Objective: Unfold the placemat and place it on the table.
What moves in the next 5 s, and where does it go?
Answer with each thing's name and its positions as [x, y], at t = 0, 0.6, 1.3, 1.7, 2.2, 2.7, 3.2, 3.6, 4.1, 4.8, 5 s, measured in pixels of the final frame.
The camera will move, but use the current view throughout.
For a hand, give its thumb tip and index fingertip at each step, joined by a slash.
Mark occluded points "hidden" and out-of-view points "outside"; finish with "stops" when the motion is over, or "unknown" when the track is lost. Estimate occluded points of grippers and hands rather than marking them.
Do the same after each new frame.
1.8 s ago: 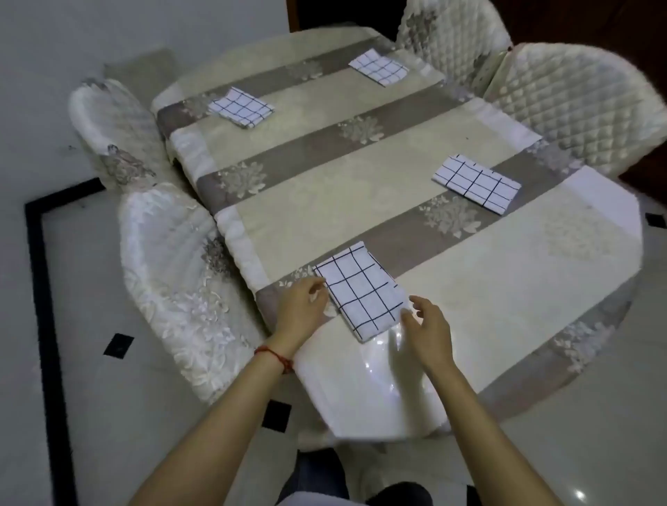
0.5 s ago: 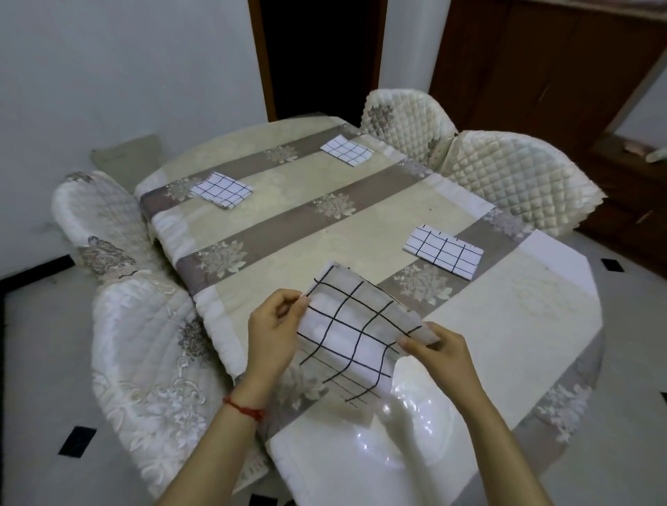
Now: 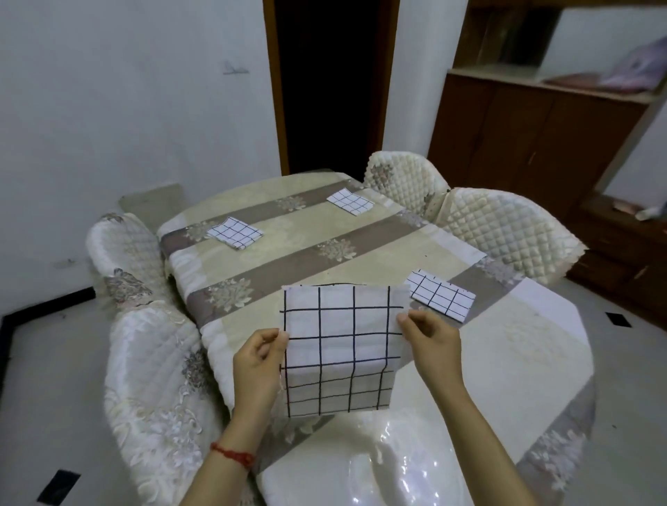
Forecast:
white grid-patterned placemat: [340, 349] [397, 340] [345, 331] [308, 294] [311, 304] [279, 313] [304, 348] [310, 368] [320, 356] [317, 354] [313, 352]
left hand: [283, 331]/[285, 331] [346, 284]/[348, 289] [270, 232]/[281, 237] [212, 183]/[219, 188] [172, 165]/[178, 172] [238, 195]/[240, 203] [289, 254]/[276, 262] [292, 282]/[282, 287] [292, 280]/[288, 280] [284, 277]/[283, 278] [281, 276]/[281, 277]
right hand: [398, 314]/[398, 318] [364, 271]/[365, 274] [406, 249]/[407, 240] [434, 276]/[424, 269] [433, 274]/[434, 281] [405, 302]/[404, 307] [411, 368]/[413, 373] [411, 403]/[411, 428] [416, 390]/[419, 403] [398, 400]/[397, 406] [390, 397]/[387, 402]

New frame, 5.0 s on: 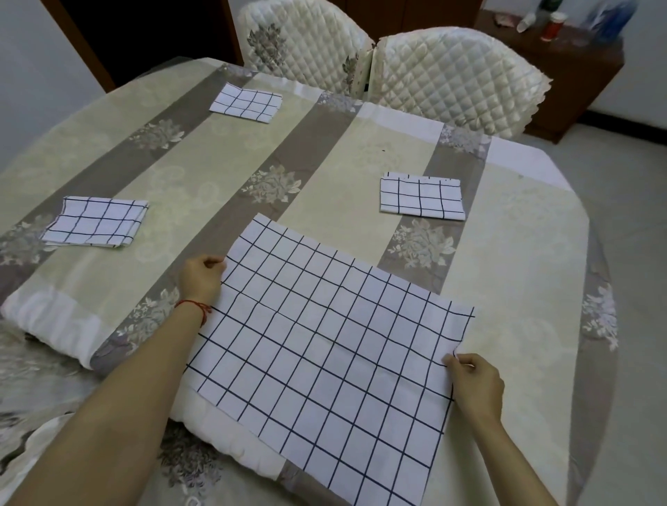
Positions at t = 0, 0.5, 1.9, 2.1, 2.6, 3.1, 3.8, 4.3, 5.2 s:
left hand: [224, 262]/[223, 263] [218, 264]/[216, 266] [312, 284]/[311, 258] [275, 279]/[256, 259] [327, 343]/[313, 312] [324, 340]/[300, 318] [570, 347]/[544, 327] [542, 253]/[501, 254] [472, 224]/[451, 227]
right hand: [448, 352]/[447, 359] [449, 344]/[451, 354] [342, 333]/[348, 301] [342, 333]/[348, 302] [404, 318]/[411, 290] [433, 350]/[426, 316] outside/[656, 314] [615, 224]/[596, 210] [436, 178]/[425, 175]

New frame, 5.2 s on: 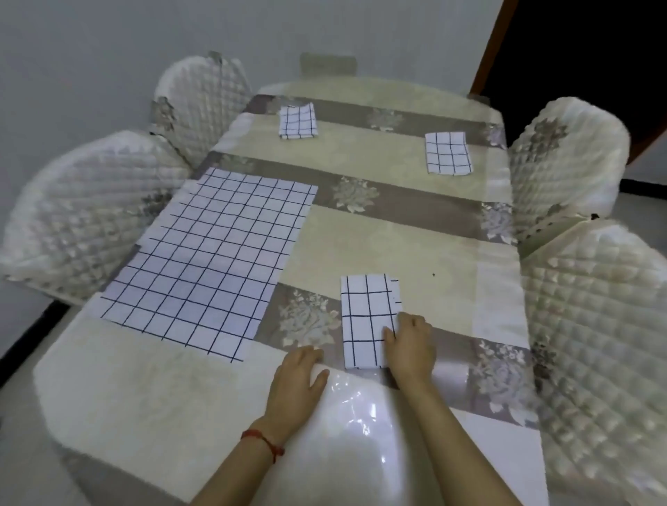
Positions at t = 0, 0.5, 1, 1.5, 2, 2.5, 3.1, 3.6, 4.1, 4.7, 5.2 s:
white grid-patterned placemat: [370, 319] [358, 340] [379, 364] [349, 360] [331, 419] [332, 387] [371, 362] [392, 433] [435, 469] outside hidden
left hand: [323, 365]/[321, 345] [322, 360]/[321, 340] [330, 333]/[330, 323] [300, 313]/[295, 325] [305, 332]/[291, 356] [286, 314]/[263, 338] [242, 268]/[226, 290] [399, 314]/[396, 278] [469, 304]/[470, 318] outside unknown
right hand: [390, 325]/[399, 317] [390, 334]/[386, 322] [411, 351]/[408, 353] [413, 355]/[405, 372] [342, 360]/[372, 398] [367, 358]/[394, 383] [551, 293]/[541, 289] [460, 309]/[453, 295] [575, 386]/[617, 481] outside unknown

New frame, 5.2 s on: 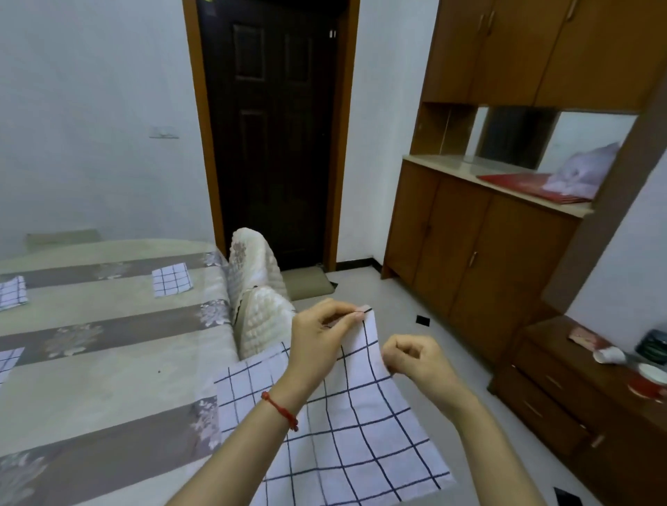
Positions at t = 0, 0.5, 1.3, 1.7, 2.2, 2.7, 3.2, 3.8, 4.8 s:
white grid-patterned placemat: [339, 423] [393, 378] [331, 267] [293, 250] [235, 289] [178, 371] [163, 407] [152, 404] [145, 407]
left hand: [360, 311]/[365, 311] [421, 276]/[419, 281] [293, 219]/[298, 222] [211, 232]/[221, 237] [102, 339]/[105, 345] [26, 483]/[34, 484] outside outside outside
right hand: [371, 342]/[372, 365] [409, 288]/[410, 279] [360, 208]/[359, 211] [294, 185]/[298, 189] [186, 214]/[191, 218] [133, 287]/[136, 293] [136, 336]/[124, 332] [113, 336]/[98, 331] [106, 341]/[92, 337]

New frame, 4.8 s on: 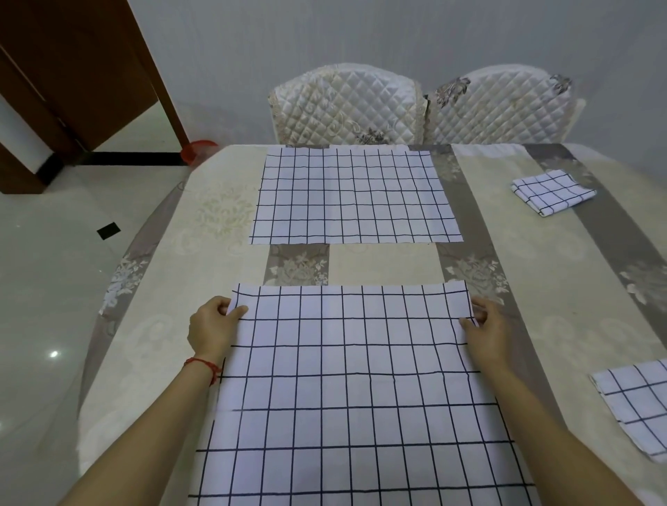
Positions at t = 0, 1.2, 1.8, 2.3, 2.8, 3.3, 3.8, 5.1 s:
white grid-patterned placemat: [352, 388] [515, 416] stops
white grid-patterned placemat: [636, 407] [636, 407] [636, 407] [636, 407] [636, 407] [648, 403] outside outside
left hand: [244, 303]/[237, 309] [371, 364]/[368, 329] [299, 372]/[280, 335] [301, 378]/[283, 336] [456, 400]/[448, 372] [625, 398]/[605, 369] outside/[657, 351] outside
right hand: [462, 319]/[468, 300] [427, 332]/[437, 305] [317, 409]/[325, 372] [452, 427]/[473, 391] outside outside outside outside

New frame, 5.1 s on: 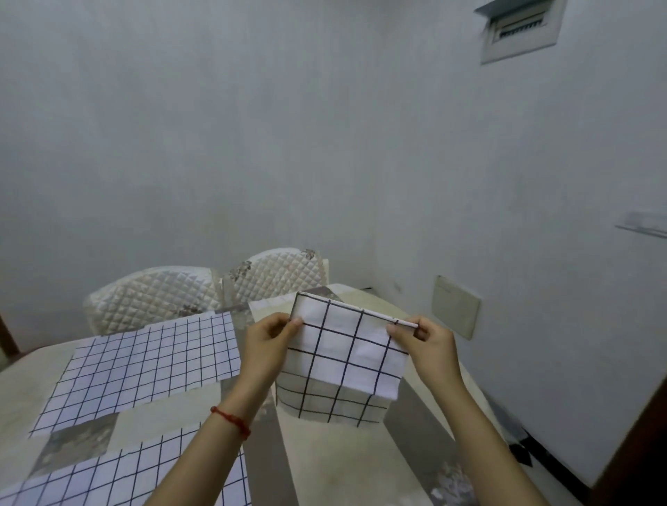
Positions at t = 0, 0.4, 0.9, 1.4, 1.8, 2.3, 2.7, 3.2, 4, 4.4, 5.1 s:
white grid-patterned placemat: [342, 360] [350, 368] [358, 389] [325, 376] [371, 404] [365, 403] [343, 418] [347, 393] [350, 334] [351, 321] [355, 406]
left hand: [299, 316]/[306, 325] [299, 321]/[305, 325] [348, 320]/[349, 320] [293, 285]/[296, 300] [324, 313]/[319, 329] [349, 331]/[354, 344] [329, 341]/[332, 348] [268, 351]/[267, 355] [258, 288]/[259, 287] [258, 320]/[259, 314] [289, 490]/[295, 484]
right hand: [386, 326]/[394, 336] [376, 311]/[374, 318] [357, 302]/[346, 291] [393, 335]/[401, 345] [367, 321]/[389, 333] [348, 347]/[357, 361] [350, 350]/[343, 358] [386, 319]/[398, 333] [412, 260]/[416, 267] [439, 292]/[440, 291] [466, 415]/[457, 407]

